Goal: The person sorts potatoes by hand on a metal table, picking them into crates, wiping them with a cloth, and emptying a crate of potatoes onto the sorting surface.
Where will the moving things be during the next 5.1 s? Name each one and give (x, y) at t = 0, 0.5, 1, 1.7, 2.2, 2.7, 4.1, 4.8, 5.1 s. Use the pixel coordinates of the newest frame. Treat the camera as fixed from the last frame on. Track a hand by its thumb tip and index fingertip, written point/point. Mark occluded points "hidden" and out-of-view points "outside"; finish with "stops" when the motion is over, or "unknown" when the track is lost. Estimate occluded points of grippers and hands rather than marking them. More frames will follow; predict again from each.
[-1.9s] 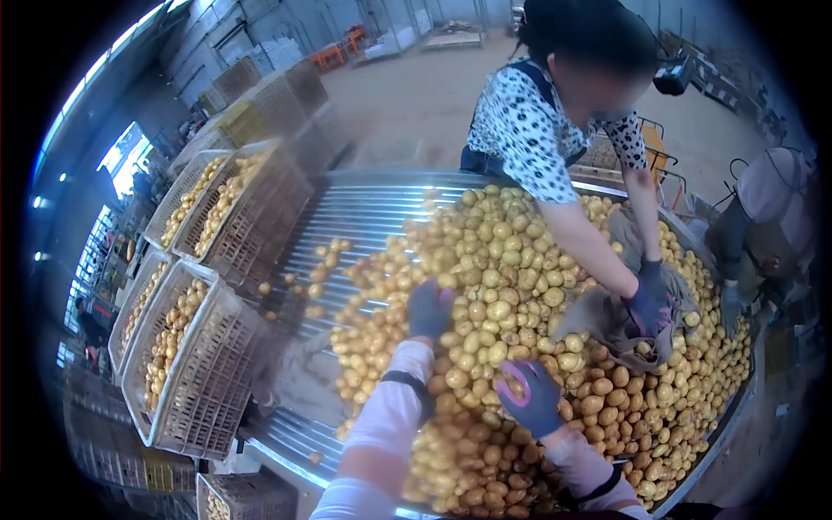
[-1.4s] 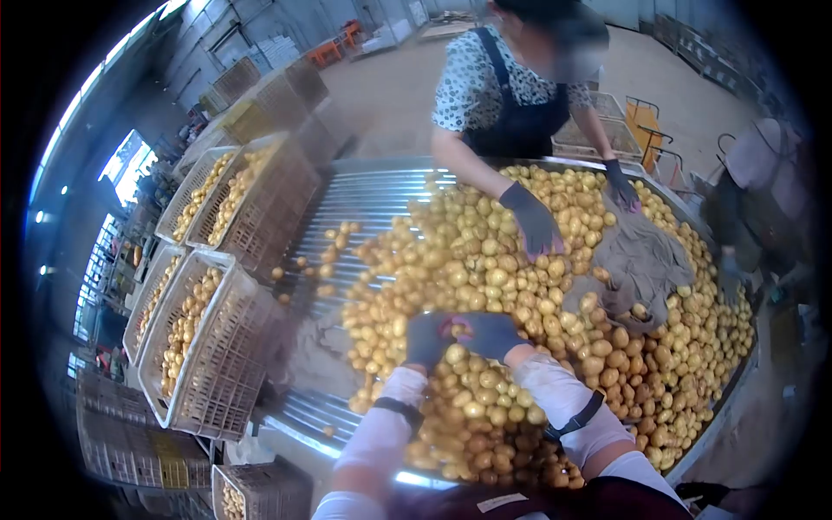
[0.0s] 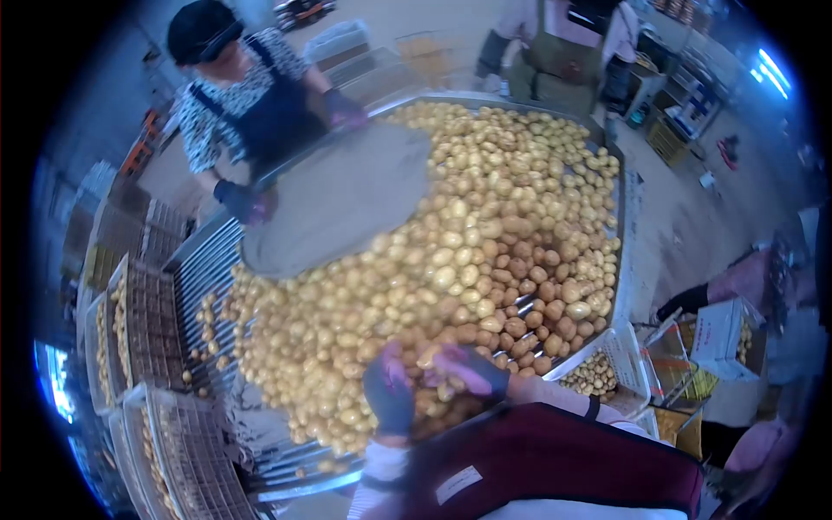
handful of yellow potatoes: (434, 368) (613, 339) hidden hidden hidden hidden hidden hidden hidden
left hand: (410, 367)/(399, 349) (367, 360)/(344, 335) (307, 390)/(288, 385) (303, 393)/(284, 386) (303, 398)/(287, 390) (299, 404)/(281, 396) (300, 389)/(283, 380) stops
right hand: (436, 366)/(423, 354) (627, 337)/(613, 333) (574, 324)/(573, 318) (495, 249)/(508, 236) (515, 252)/(524, 247) (509, 253)/(520, 239) (478, 203)/(480, 198) (483, 235)/(481, 224) (484, 235)/(482, 226)

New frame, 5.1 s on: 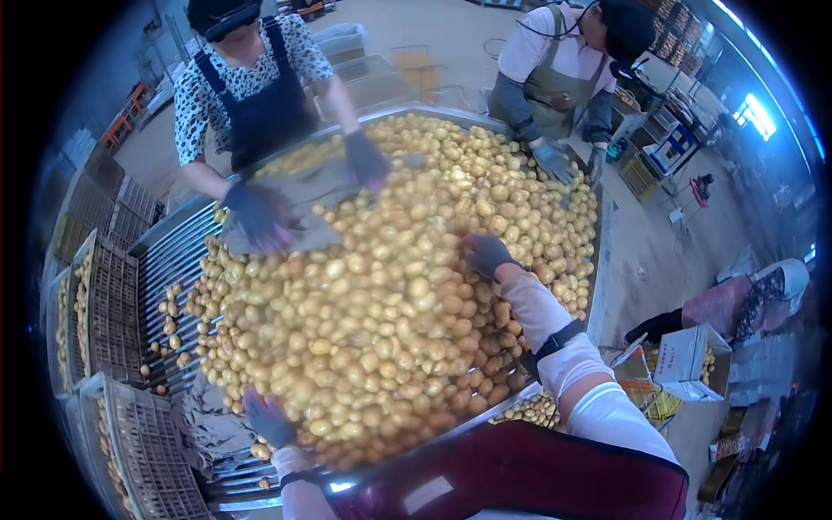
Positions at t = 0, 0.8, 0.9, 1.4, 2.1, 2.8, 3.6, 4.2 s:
few yellow potatoes: (467, 248) (563, 285) (610, 333) hidden hidden hidden hidden hidden
right hand: (466, 252)/(464, 242) (560, 299)/(570, 283) (603, 340)/(616, 329) (594, 359)/(612, 351) (562, 299)/(567, 291) (628, 432)/(626, 435) (496, 264)/(505, 252) (452, 232)/(455, 221)

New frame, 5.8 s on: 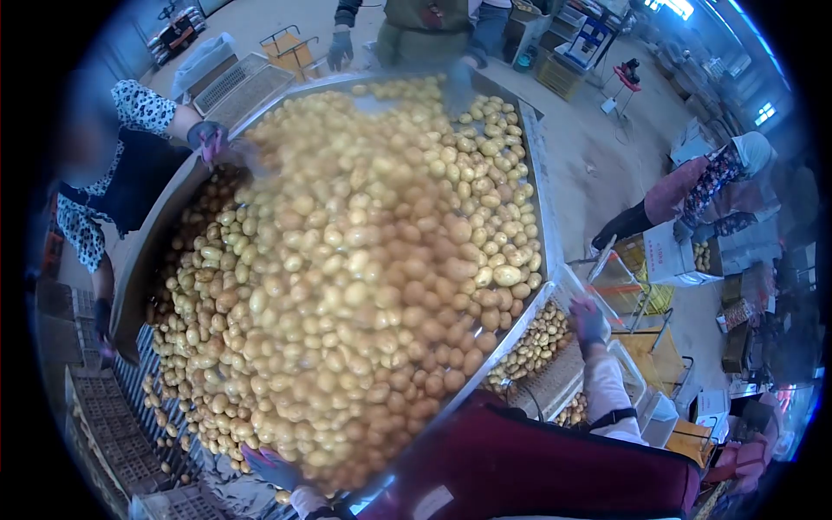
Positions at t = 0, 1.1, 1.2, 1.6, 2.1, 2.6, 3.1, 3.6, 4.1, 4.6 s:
left hand: (261, 448)/(241, 445) (260, 448)/(241, 445) (257, 450)/(239, 446) (328, 421)/(328, 396) (328, 380)/(356, 371) (321, 382)/(353, 369) (320, 392)/(353, 377) stops
right hand: (571, 309)/(574, 301) (428, 256)/(420, 238) (426, 254)/(418, 239) (434, 275)/(422, 240) (344, 236)/(345, 212) (350, 252)/(347, 245) (277, 232)/(281, 217) (318, 263)/(309, 251) (302, 289)/(287, 278) (305, 292)/(296, 280)

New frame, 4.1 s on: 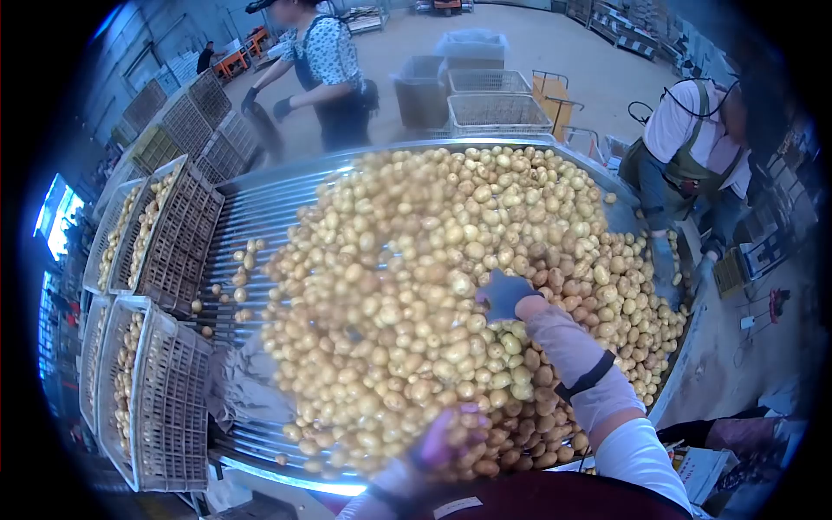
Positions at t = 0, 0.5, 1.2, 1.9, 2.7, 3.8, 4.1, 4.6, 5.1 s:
handful of yellow potatoes: (462, 429) (460, 431) (459, 430) (461, 452) outside hidden hidden hidden hidden
left hand: (455, 408)/(483, 415) (448, 407)/(480, 413) (445, 407)/(475, 408) (441, 441)/(473, 422) (548, 516)/outside (372, 409)/(373, 386) (375, 405)/(375, 383) (377, 400)/(376, 377) (378, 398)/(376, 373)
right hand: (489, 319)/(480, 299) (493, 324)/(491, 309) (485, 314)/(485, 298) (475, 473)/(470, 444) outside (511, 477)/(544, 465) (520, 379)/(545, 353) (567, 288)/(592, 259) (427, 282)/(424, 266)

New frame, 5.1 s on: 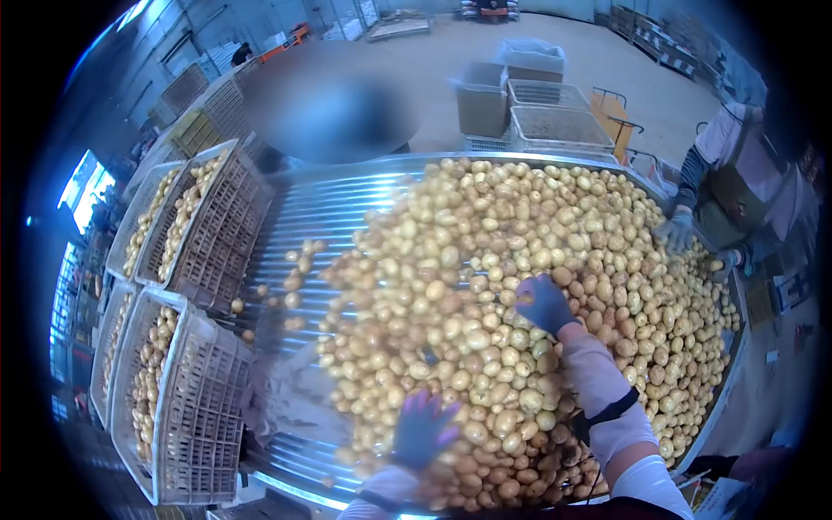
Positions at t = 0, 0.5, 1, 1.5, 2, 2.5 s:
handful of yellow potatoes: hidden hidden (452, 364) (480, 400) (573, 479) (569, 517)
few yellow potatoes: hidden hidden hidden (424, 342) (465, 416) (549, 516)
left hand: (457, 428)/(459, 402) (456, 425)/(456, 401) (410, 369)/(394, 351) (431, 343)/(421, 328) (446, 407)/(465, 392) outside/(565, 501)
right hand: (517, 307)/(515, 290) (438, 314)/(452, 296) (454, 379)/(450, 352) (472, 384)/(461, 375) (610, 458)/(580, 452) (571, 517)/(569, 502)

